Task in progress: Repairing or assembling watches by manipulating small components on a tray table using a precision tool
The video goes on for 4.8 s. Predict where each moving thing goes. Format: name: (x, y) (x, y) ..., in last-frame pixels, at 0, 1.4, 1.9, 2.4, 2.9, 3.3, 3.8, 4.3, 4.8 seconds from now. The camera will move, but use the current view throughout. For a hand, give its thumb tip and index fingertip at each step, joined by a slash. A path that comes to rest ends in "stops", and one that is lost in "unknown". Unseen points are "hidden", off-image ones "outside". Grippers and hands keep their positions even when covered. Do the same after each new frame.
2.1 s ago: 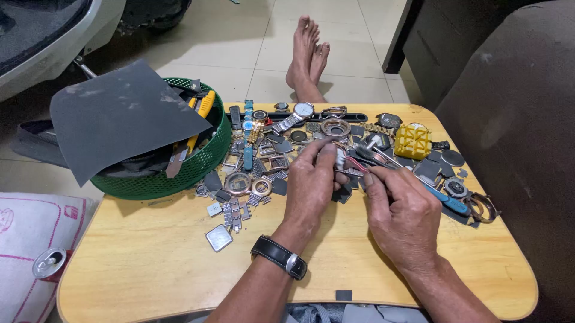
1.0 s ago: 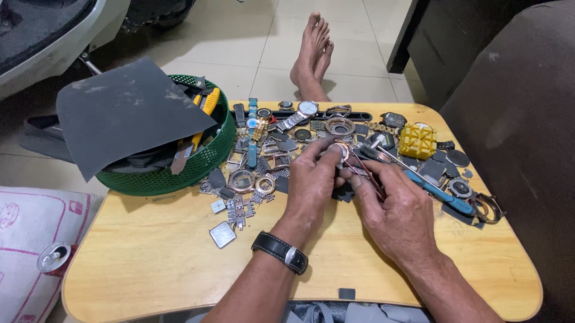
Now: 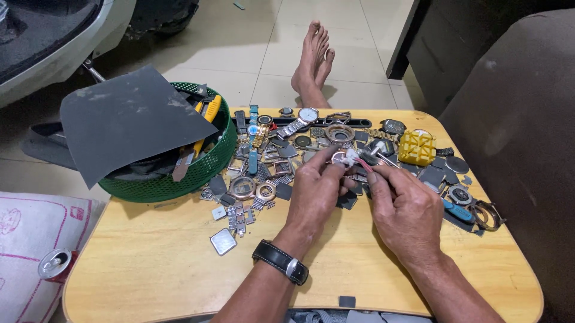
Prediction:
left hand: (338, 167)/(340, 149) (338, 163)/(340, 148) (342, 173)/(340, 153) (348, 176)/(343, 153) (345, 173)/(342, 151) stops

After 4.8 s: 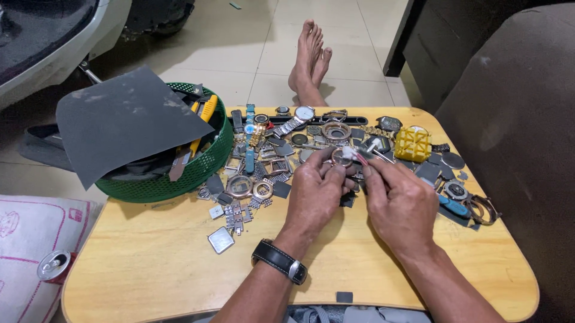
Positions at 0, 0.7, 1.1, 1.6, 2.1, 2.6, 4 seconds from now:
left hand: (338, 169)/(335, 150) (341, 172)/(336, 150) (338, 171)/(336, 150) (343, 172)/(341, 152) (328, 163)/(335, 152) (332, 168)/(335, 151) (336, 168)/(334, 150)
right hand: (371, 168)/(366, 163) (360, 176)/(354, 172) (370, 172)/(365, 167) (364, 174)/(361, 169) (360, 177)/(356, 168) (367, 174)/(363, 169) (367, 170)/(362, 166)

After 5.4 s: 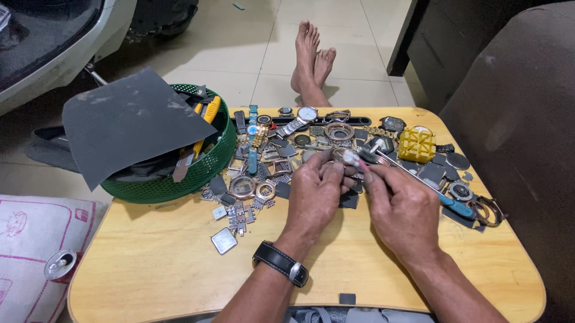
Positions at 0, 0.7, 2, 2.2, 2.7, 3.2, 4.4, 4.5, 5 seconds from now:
left hand: (337, 167)/(336, 154) (344, 169)/(343, 154) (330, 163)/(334, 155) (335, 164)/(338, 155) (345, 174)/(345, 154) (349, 172)/(346, 154) (348, 171)/(345, 154) (348, 170)/(344, 154) (353, 180)/(349, 157)
right hand: (371, 177)/(368, 173) (364, 172)/(360, 168) (361, 178)/(357, 170) (361, 176)/(357, 172) (366, 168)/(363, 165) (362, 168)/(361, 165) (372, 168)/(367, 165) (366, 170)/(361, 166) (362, 170)/(358, 166)

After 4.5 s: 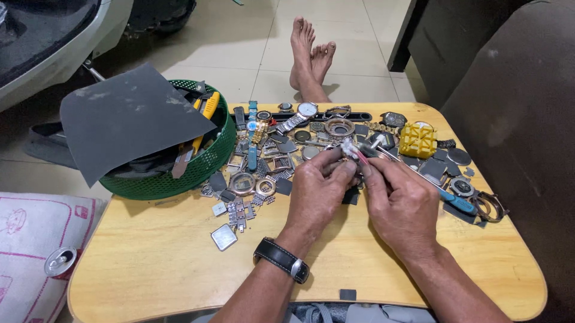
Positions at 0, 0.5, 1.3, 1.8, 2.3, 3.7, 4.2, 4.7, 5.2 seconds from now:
left hand: (350, 166)/(346, 150) (355, 176)/(351, 153) (344, 162)/(337, 148) (349, 167)/(349, 152) (351, 165)/(348, 150) (342, 147)/(343, 147) (343, 160)/(352, 152) stops
right hand: (368, 166)/(363, 162) (364, 166)/(360, 162) (377, 167)/(375, 163) (377, 166)/(376, 160) (373, 169)/(371, 162) (366, 173)/(360, 160) (376, 169)/(369, 162) (381, 174)/(381, 162) (378, 167)/(376, 161)

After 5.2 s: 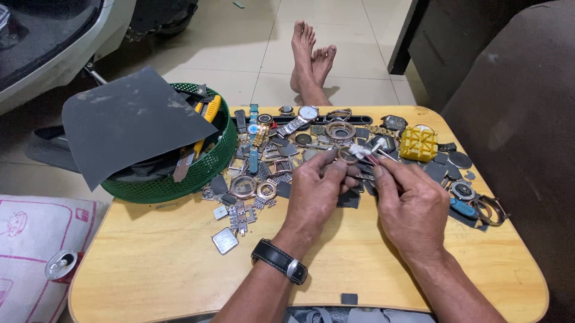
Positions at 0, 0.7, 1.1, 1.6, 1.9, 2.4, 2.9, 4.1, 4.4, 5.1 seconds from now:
red tweezers tipped with white cotton wad: (372, 160) (364, 165) (360, 165) (359, 166) (356, 168) (360, 165) (362, 165) (361, 164) (363, 161) (362, 167)
left hand: (340, 164)/(343, 153) (342, 164)/(345, 152) (339, 166)/(340, 152) (335, 153)/(339, 152) (332, 152)/(337, 151) (330, 157)/(337, 150) (340, 165)/(344, 149) (342, 166)/(343, 155) (341, 166)/(344, 156) (334, 167)/(338, 155)
right hand: (377, 170)/(375, 164) (372, 172)/(368, 166) (369, 172)/(365, 165) (366, 172)/(362, 164) (361, 175)/(357, 164) (369, 173)/(364, 167) (371, 173)/(367, 167) (369, 173)/(366, 167) (372, 170)/(366, 165) (369, 178)/(366, 172)

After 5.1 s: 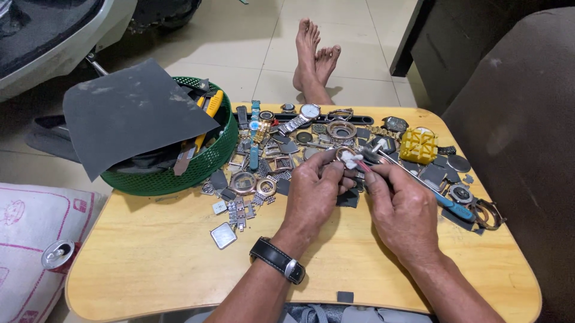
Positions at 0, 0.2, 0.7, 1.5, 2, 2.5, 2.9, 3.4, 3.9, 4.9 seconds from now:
left hand: (335, 166)/(340, 155) (344, 170)/(348, 155) (345, 169)/(347, 156) (345, 168)/(349, 156) (345, 170)/(356, 162) (336, 165)/(341, 155) (345, 170)/(353, 160) (332, 164)/(332, 150) (333, 159)/(339, 147) (341, 164)/(346, 154)
right hand: (370, 178)/(367, 172) (372, 172)/(367, 169) (371, 173)/(371, 168) (376, 175)/(379, 171) (376, 177)/(376, 172) (373, 181)/(373, 177) (374, 176)/(374, 170) (377, 178)/(379, 172) (374, 179)/(375, 171) (367, 175)/(369, 170)

